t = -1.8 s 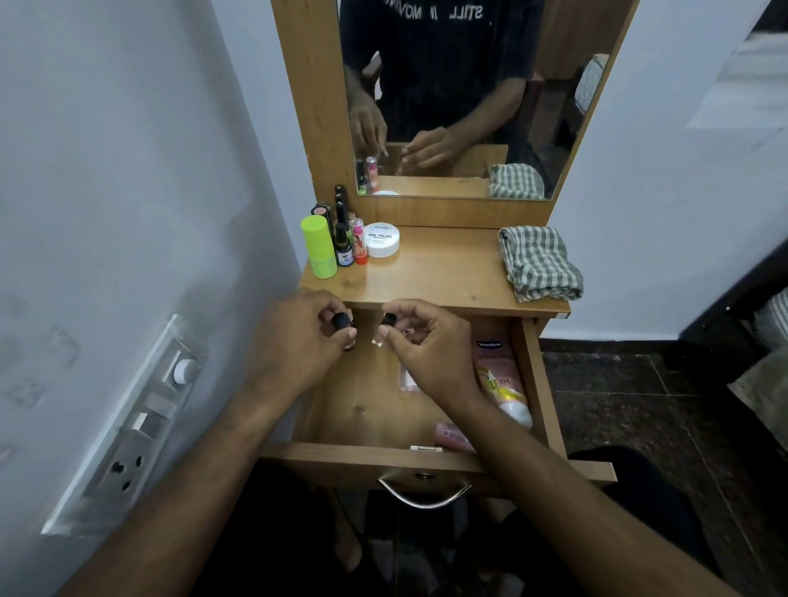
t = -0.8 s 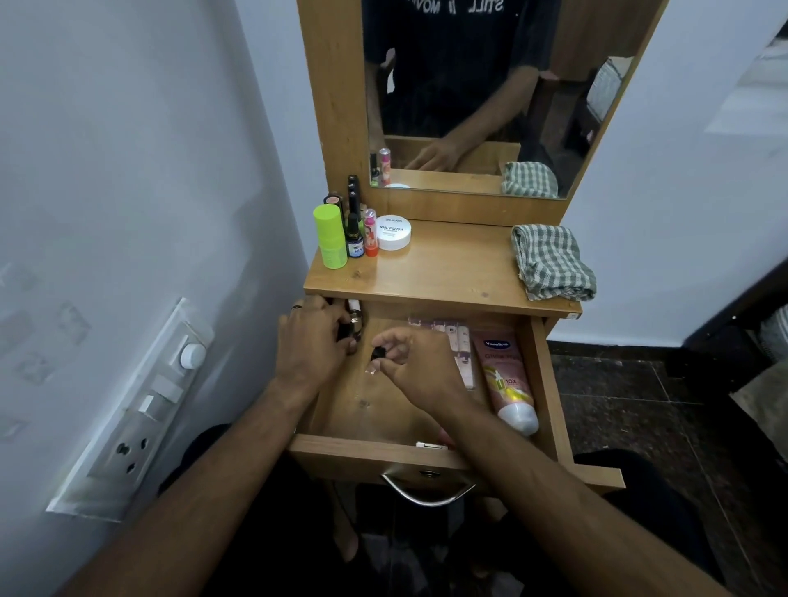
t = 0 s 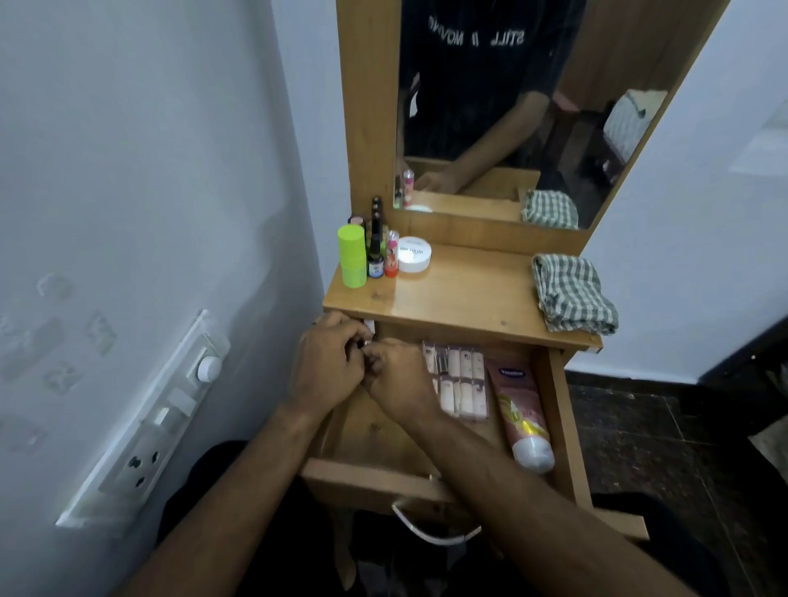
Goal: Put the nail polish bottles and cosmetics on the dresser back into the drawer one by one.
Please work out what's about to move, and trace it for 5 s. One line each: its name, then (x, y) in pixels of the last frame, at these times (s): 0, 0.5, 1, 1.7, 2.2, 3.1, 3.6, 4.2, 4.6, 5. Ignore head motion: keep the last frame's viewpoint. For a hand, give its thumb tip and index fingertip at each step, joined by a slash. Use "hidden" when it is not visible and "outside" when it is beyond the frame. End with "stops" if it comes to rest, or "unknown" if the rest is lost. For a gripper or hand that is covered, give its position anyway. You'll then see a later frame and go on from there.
small clear nail polish bottle with black cap: (365, 353) (365, 355) (365, 358) (355, 369) (355, 369) hidden hidden hidden hidden hidden
lime green cosmetic tube: (352, 255) (352, 255) (352, 255) (352, 251) (351, 266) (365, 374) stops
pink and red lip balm tube: (392, 254) (392, 254) (392, 254) (390, 256) (413, 281) (406, 360) (391, 385) (360, 405) (353, 406) (355, 410)
left hand: (350, 350)/(369, 342) (351, 341)/(365, 333) (350, 274)/(328, 253) (363, 252)/(338, 225) (365, 261)/(345, 245) (376, 380)/(362, 357) (376, 376)/(363, 347) (337, 342)/(347, 350) (337, 339)/(348, 350) (336, 338)/(345, 356)
right hand: (372, 372)/(361, 370) (375, 370)/(361, 350) (368, 364)/(369, 347) (379, 247)/(384, 224) (405, 274)/(414, 253) (398, 361)/(403, 339) (384, 393)/(384, 367) (361, 418)/(356, 402) (359, 408)/(358, 403) (361, 407)/(360, 404)

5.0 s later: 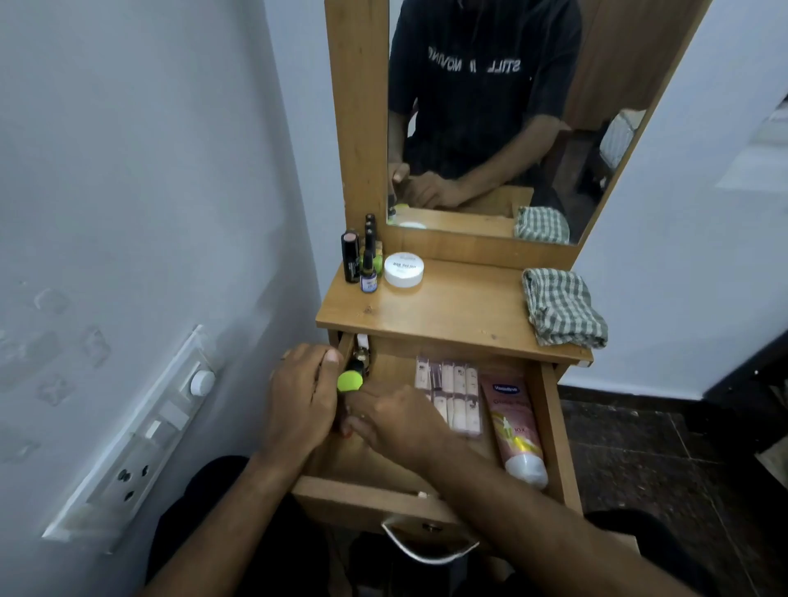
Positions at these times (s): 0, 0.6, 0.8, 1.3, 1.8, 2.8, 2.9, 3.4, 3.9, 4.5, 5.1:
black lipstick with pink top: (351, 256) (351, 256) (351, 256) (349, 250) (352, 257) (332, 327) (332, 328) (350, 339) (377, 356) (401, 349) (392, 353)
small dark bottle with white label: (368, 275) (368, 275) (368, 275) (363, 277) (377, 296) (381, 355) (382, 354) (379, 353) hidden hidden hidden
left hand: (327, 352)/(336, 370) (327, 275)/(324, 264) (347, 259)/(336, 229) (354, 253)/(362, 231) (364, 260)/(359, 245) (344, 328)/(330, 315) (345, 330)/(330, 315) (365, 345)/(351, 326) (387, 371)/(383, 346) (372, 364)/(375, 353) (366, 364)/(374, 358)
right hand: (352, 421)/(351, 418) (372, 274)/(374, 267) (363, 254)/(367, 239) (366, 258)/(364, 255) (380, 283)/(381, 272) (388, 354)/(384, 351) (385, 356)/(385, 355) (389, 361)/(386, 356) (379, 389)/(381, 345) (397, 358)/(404, 353) (390, 359)/(399, 359)

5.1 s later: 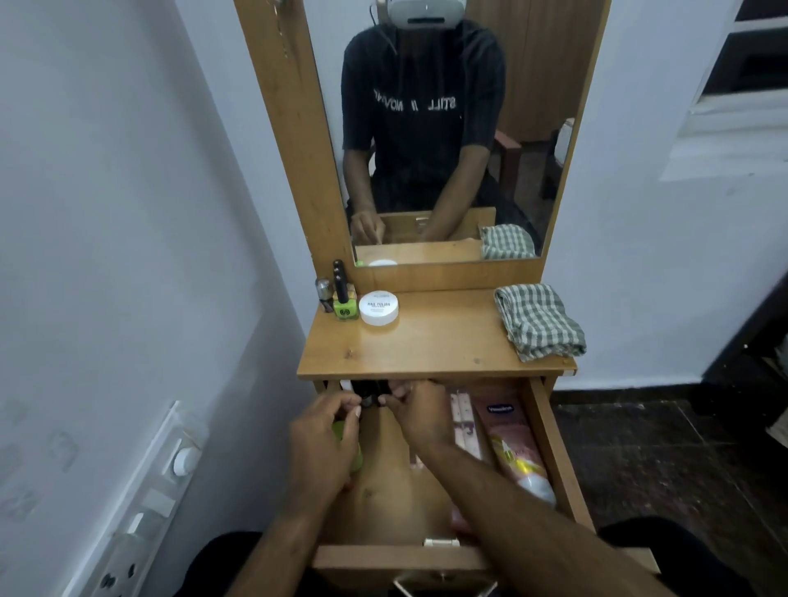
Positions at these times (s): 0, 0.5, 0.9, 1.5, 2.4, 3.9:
green nail polish bottle: (345, 303) (345, 303) (345, 303) (339, 288) (364, 354) (370, 403)
yellow nail polish bottle: hidden hidden hidden hidden (345, 271) (392, 411)
left hand: (353, 410)/(360, 403) (348, 398)/(350, 390) (333, 300)/(318, 284) (351, 280)/(337, 277) (367, 348)/(354, 335) (380, 395)/(367, 391)
right hand: (380, 399)/(389, 396) (382, 413)/(392, 412) (373, 295)/(372, 297) (349, 259)/(329, 263) (349, 251)/(344, 243) (397, 409)/(386, 396)

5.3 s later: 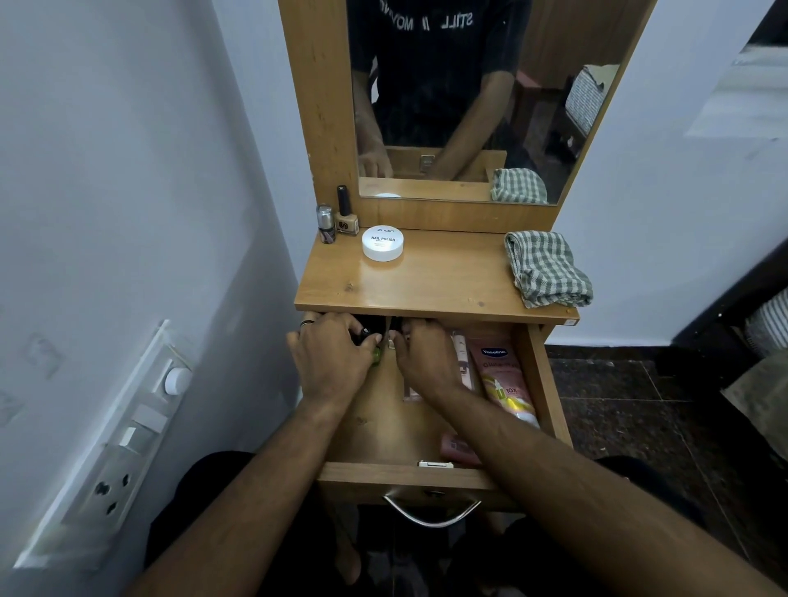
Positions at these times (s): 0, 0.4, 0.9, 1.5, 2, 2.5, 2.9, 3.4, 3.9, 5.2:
glitter nail polish bottle with silver cap: (326, 224) (326, 224) (326, 224) (326, 224) (322, 217) (321, 220) (329, 223) (366, 279) (362, 324) (361, 353)
beige nail polish bottle with tall black cap: (347, 218) (347, 218) (347, 218) (347, 218) (344, 218) (345, 207) (373, 235) (405, 338) (395, 346) (403, 361)
left hand: (379, 331)/(362, 332) (379, 330)/(363, 331) (381, 331)/(365, 332) (319, 227)/(320, 225) (336, 210)/(323, 190) (337, 217)/(328, 205) (347, 220)/(333, 210) (383, 272)/(365, 261) (378, 323)/(363, 308) (380, 358)/(363, 342)
right hand: (394, 329)/(402, 338) (397, 333)/(408, 340) (391, 328)/(396, 346) (360, 198)/(362, 195) (338, 189)/(339, 189) (345, 207)/(346, 195) (385, 232)/(391, 218) (405, 337)/(409, 322) (387, 345)/(391, 331) (393, 343)/(403, 332)

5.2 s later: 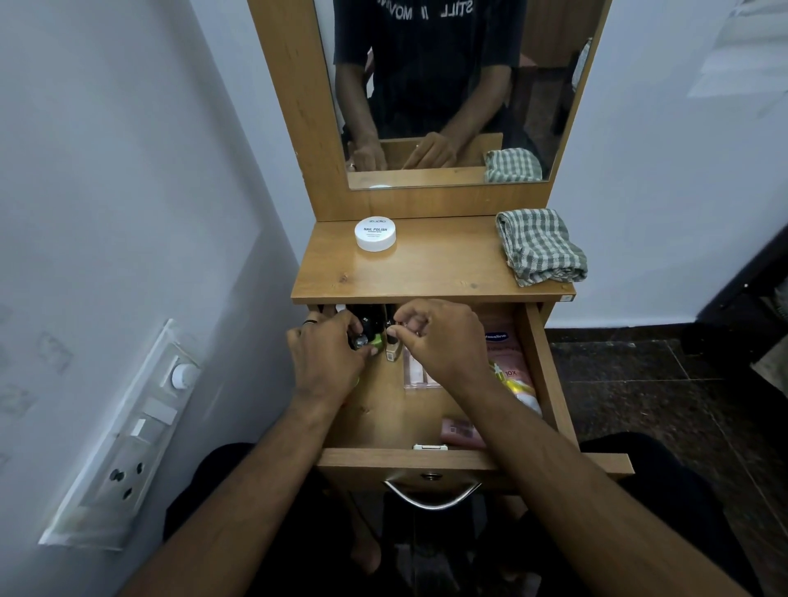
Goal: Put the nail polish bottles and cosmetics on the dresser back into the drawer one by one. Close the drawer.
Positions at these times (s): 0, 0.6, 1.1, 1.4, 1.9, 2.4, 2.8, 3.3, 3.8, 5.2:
round white jar: (376, 234) (376, 234) (371, 235) (365, 234) (364, 236) (394, 372) (389, 391) (387, 396) (391, 388) (391, 388)
wooden drawer with metal handle: (431, 470) (431, 470) (431, 470) (431, 470) (431, 470) (431, 470) (431, 470) (431, 470) (431, 470) (427, 412)
left hand: (377, 346)/(360, 332) (384, 339)/(357, 325) (360, 308)/(351, 321) (349, 304)/(352, 322) (349, 301)/(359, 297) (390, 346)/(381, 357) (382, 365)/(378, 360) (377, 387)/(381, 368) (413, 372)/(416, 371) (407, 435)/(406, 432)
right hand: (387, 330)/(397, 319) (395, 315)/(406, 311) (362, 249)/(375, 220) (353, 244)/(369, 217) (356, 249)/(368, 217) (386, 402)/(382, 345) (386, 412)/(381, 351) (389, 412)/(373, 349) (445, 406)/(445, 382) (450, 440)/(450, 446)

